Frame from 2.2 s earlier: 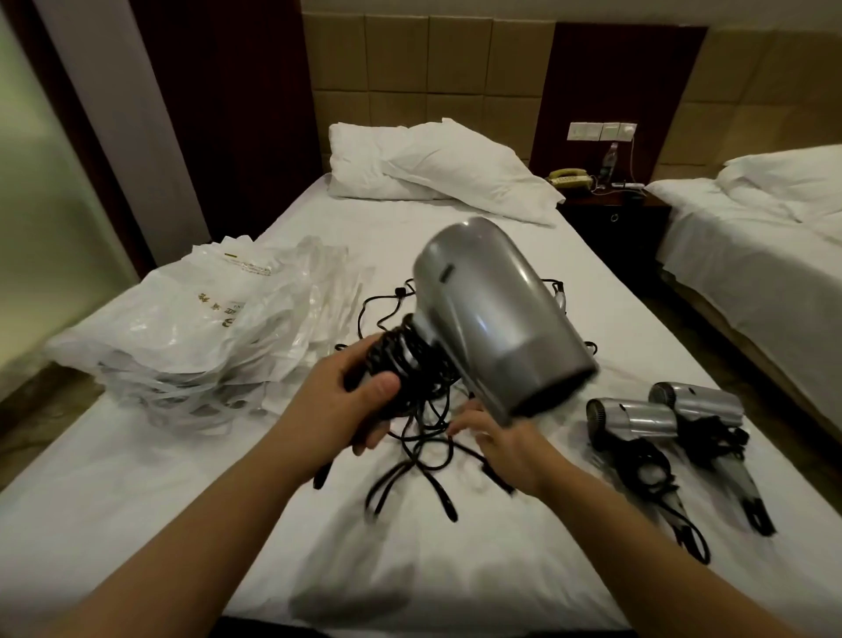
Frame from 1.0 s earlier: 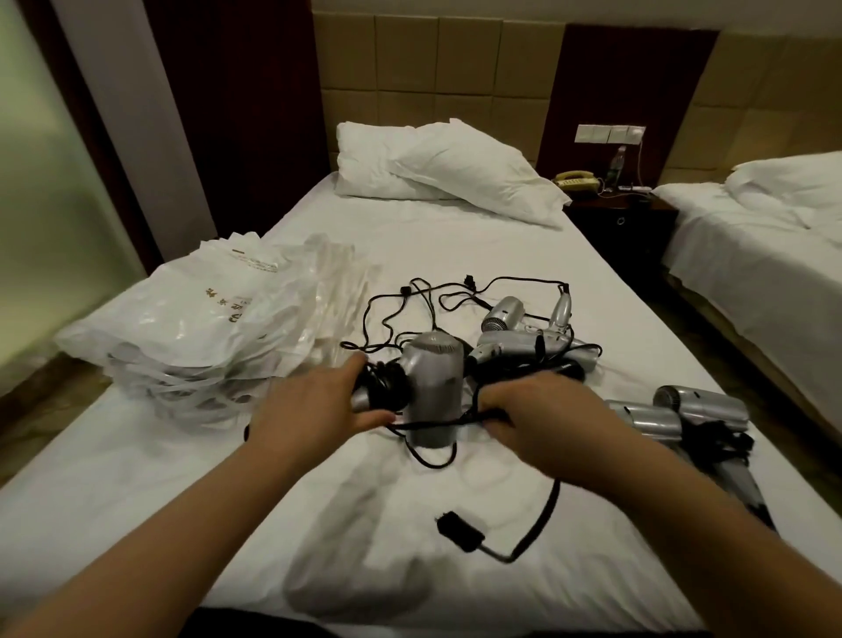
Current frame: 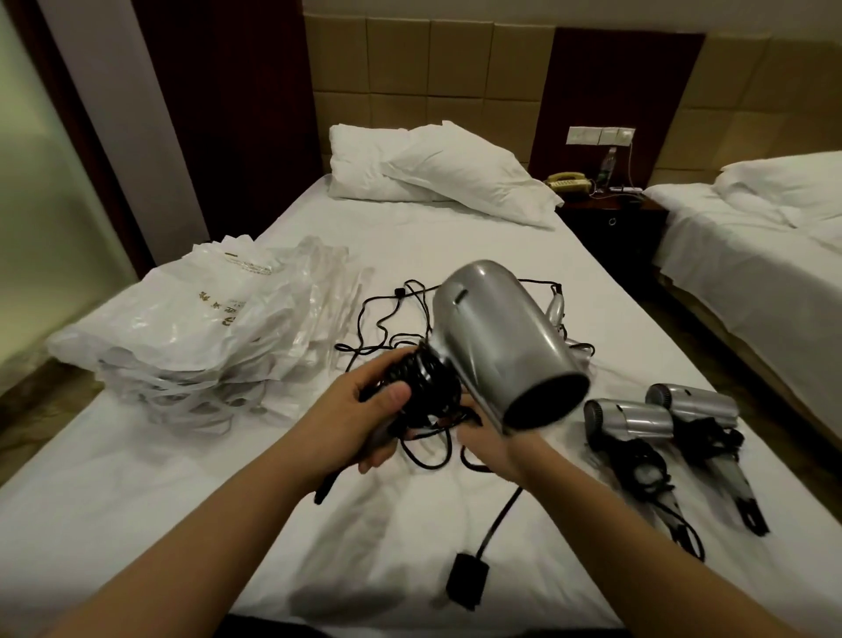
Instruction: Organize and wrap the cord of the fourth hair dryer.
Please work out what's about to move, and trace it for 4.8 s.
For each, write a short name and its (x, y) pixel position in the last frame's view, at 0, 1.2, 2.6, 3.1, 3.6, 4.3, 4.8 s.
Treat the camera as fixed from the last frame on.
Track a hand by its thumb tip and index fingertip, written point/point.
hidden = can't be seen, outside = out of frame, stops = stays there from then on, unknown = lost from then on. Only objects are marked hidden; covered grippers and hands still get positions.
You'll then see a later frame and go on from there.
silver hair dryer with black cord: (463, 364) (427, 362) (436, 372) (480, 451) (454, 399) (412, 461) (402, 476)
left hand: (416, 391)/(429, 351) (381, 398)/(380, 351) (402, 393)/(383, 341) (435, 488)/(435, 407) (403, 425)/(418, 397) (404, 483)/(391, 475) (368, 491)/(374, 490)
right hand: (449, 423)/(446, 398) (430, 436)/(433, 434) (458, 442)/(466, 454) (452, 363)/(487, 361) (459, 426)/(459, 440) (445, 538)/(439, 550) (433, 536)/(419, 542)

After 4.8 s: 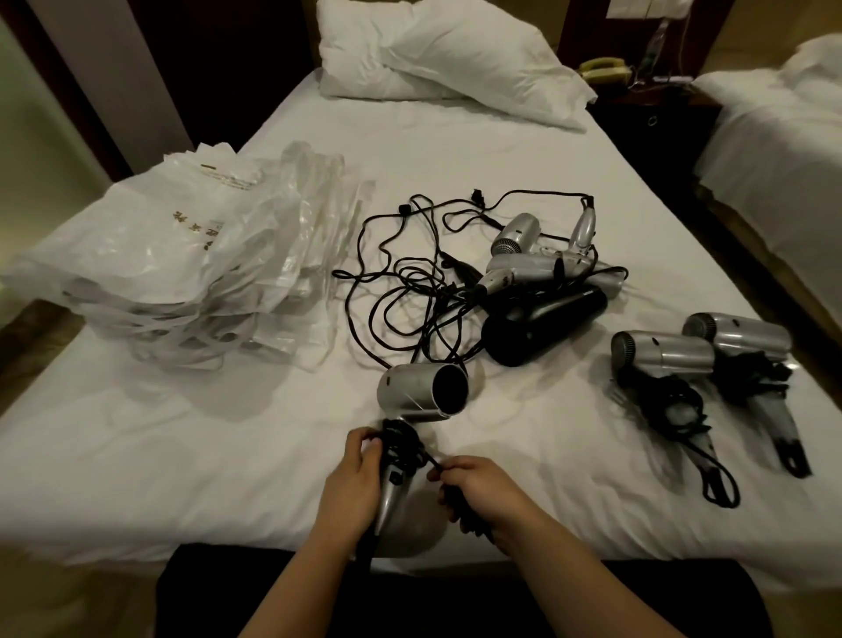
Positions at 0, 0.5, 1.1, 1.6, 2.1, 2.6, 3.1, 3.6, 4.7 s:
silver hair dryer with black cord: (409, 418) (418, 418) (421, 416) (427, 421) (440, 416) (447, 435) (439, 433) (420, 430) (423, 411)
left hand: (372, 434)/(380, 432) (413, 430)/(409, 422) (423, 408)/(411, 417) (426, 404)/(414, 424) (440, 392)/(429, 414) (476, 422)/(448, 433) (449, 450)/(441, 432) (409, 428)/(406, 434) (411, 391)/(416, 417)
right hand: (443, 478)/(429, 485) (430, 463)/(429, 475) (471, 457)/(463, 428) (486, 412)/(473, 403) (477, 385)/(451, 382) (452, 416)/(441, 407) (446, 432)/(444, 429) (487, 424)/(484, 424) (444, 423)/(439, 369)

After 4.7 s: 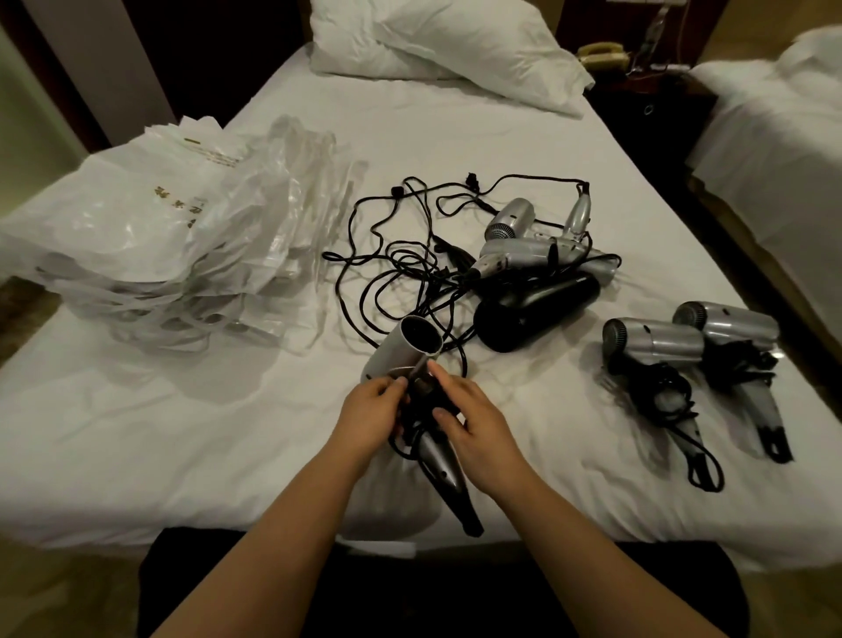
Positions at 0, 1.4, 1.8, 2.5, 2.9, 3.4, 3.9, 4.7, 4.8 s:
silver hair dryer with black cord: (414, 395) (405, 392) (404, 394) (400, 394) (401, 389) (395, 375) (453, 353) (545, 304) (568, 300)
left hand: (402, 375)/(407, 401) (407, 407)/(397, 398) (402, 423)/(396, 414) (398, 399)/(398, 400) (403, 390)/(401, 396) (375, 356)/(369, 349) (344, 361)/(341, 357) (543, 386)/(542, 343) (533, 376)/(524, 338)
right hand: (435, 407)/(432, 353) (413, 411)/(414, 404) (410, 411)/(415, 408) (408, 411)/(424, 399) (406, 433)/(432, 407) (411, 418)/(417, 454) (463, 389)/(451, 424) (561, 347)/(540, 373) (582, 341)/(565, 370)

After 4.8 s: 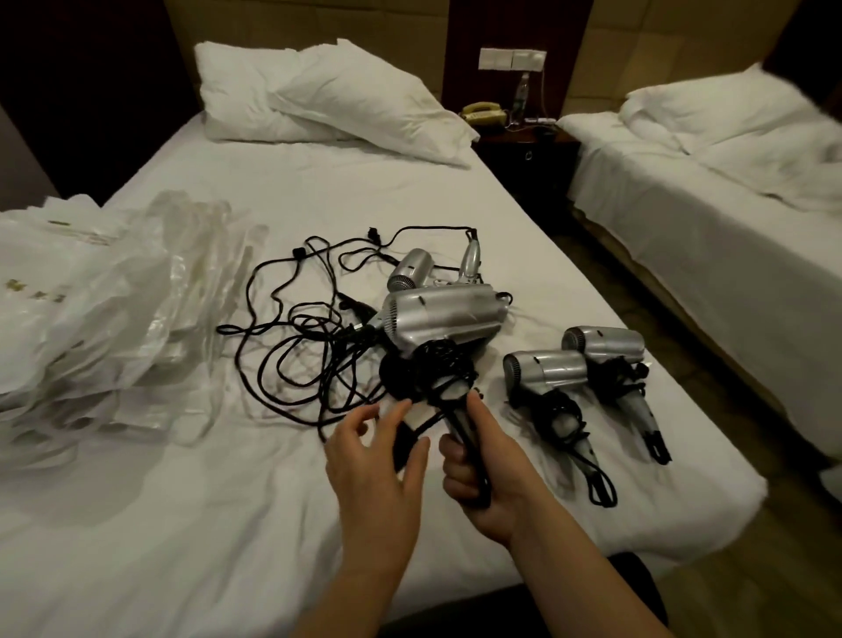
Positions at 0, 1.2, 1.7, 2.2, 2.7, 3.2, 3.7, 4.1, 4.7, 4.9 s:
silver hair dryer with black cord: (442, 355) (337, 460) (334, 461) (339, 456) (345, 456) (360, 431) (380, 425) (390, 415) (361, 462) (362, 465)
left hand: (422, 434)/(408, 398) (319, 509)/(316, 495) (335, 512)/(338, 496) (298, 501)/(307, 466) (306, 505)/(313, 469) (318, 468)/(315, 427) (326, 452)/(312, 401) (358, 443)/(343, 402) (340, 460)/(334, 439) (351, 464)/(349, 424)
right hand: (462, 392)/(448, 425) (355, 508)/(369, 502) (352, 511)/(350, 522) (354, 492)/(341, 512) (362, 492)/(349, 516) (368, 470)/(358, 484) (393, 465)/(374, 486) (393, 459)/(387, 470) (378, 482)/(405, 414) (360, 457)/(346, 418)

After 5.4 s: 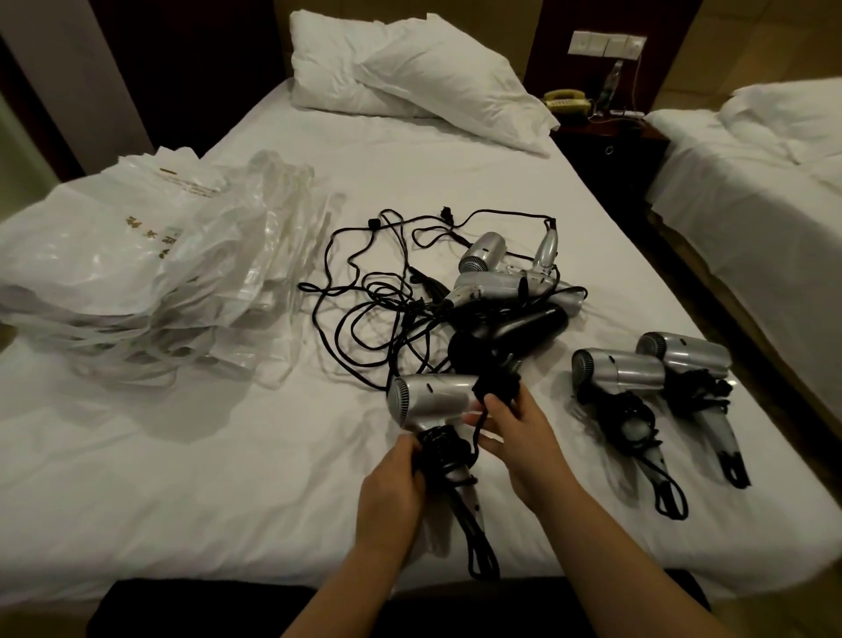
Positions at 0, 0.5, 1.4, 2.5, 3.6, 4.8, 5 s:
silver hair dryer with black cord: (441, 431) (438, 434) (433, 430) (431, 424) (402, 406) (371, 367) (376, 388)
left hand: (418, 469)/(426, 448) (409, 464)/(413, 457) (410, 445)/(412, 451) (423, 428)/(429, 438) (369, 437)/(375, 432) (371, 412)/(366, 428) (391, 430)/(355, 409)
right hand: (484, 394)/(478, 379) (500, 415)/(495, 400) (492, 424)/(485, 410) (425, 442)/(421, 403) (529, 419)/(510, 421) (560, 404)/(542, 396) (518, 362)/(515, 337)

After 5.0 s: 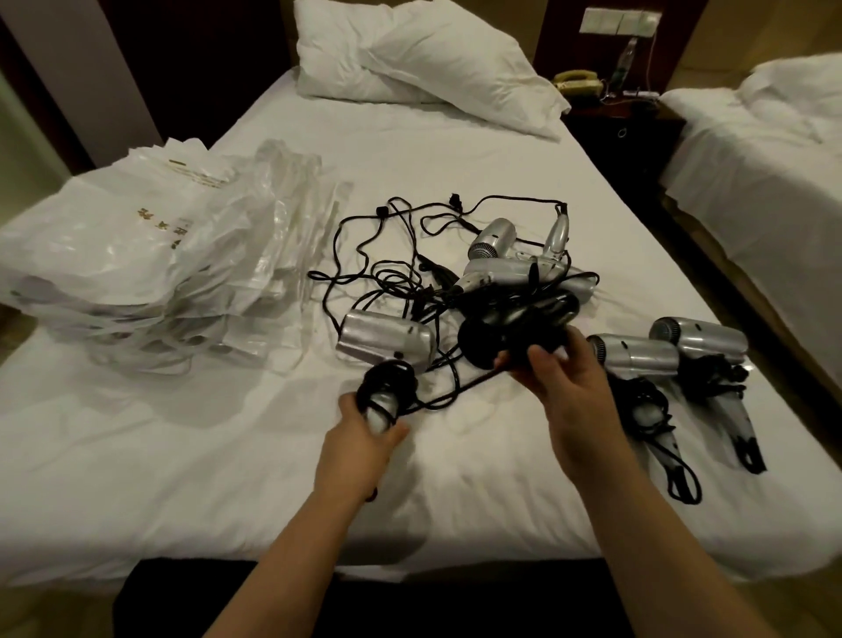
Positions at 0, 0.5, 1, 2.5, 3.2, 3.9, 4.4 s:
silver hair dryer with black cord: (387, 374) (406, 410) (395, 409) (457, 427) (483, 441) (492, 437) (496, 429)
left hand: (402, 415)/(366, 395) (408, 434)/(383, 406) (401, 400)/(404, 392) (413, 433)/(420, 419) (483, 412)/(470, 416) (491, 445)/(489, 424) (496, 417)/(487, 408)
right hand: (528, 346)/(526, 321) (484, 349)/(474, 335) (474, 340)/(469, 321) (474, 422)/(475, 399) (490, 413)/(478, 392) (516, 426)/(511, 415) (522, 429)/(519, 415)

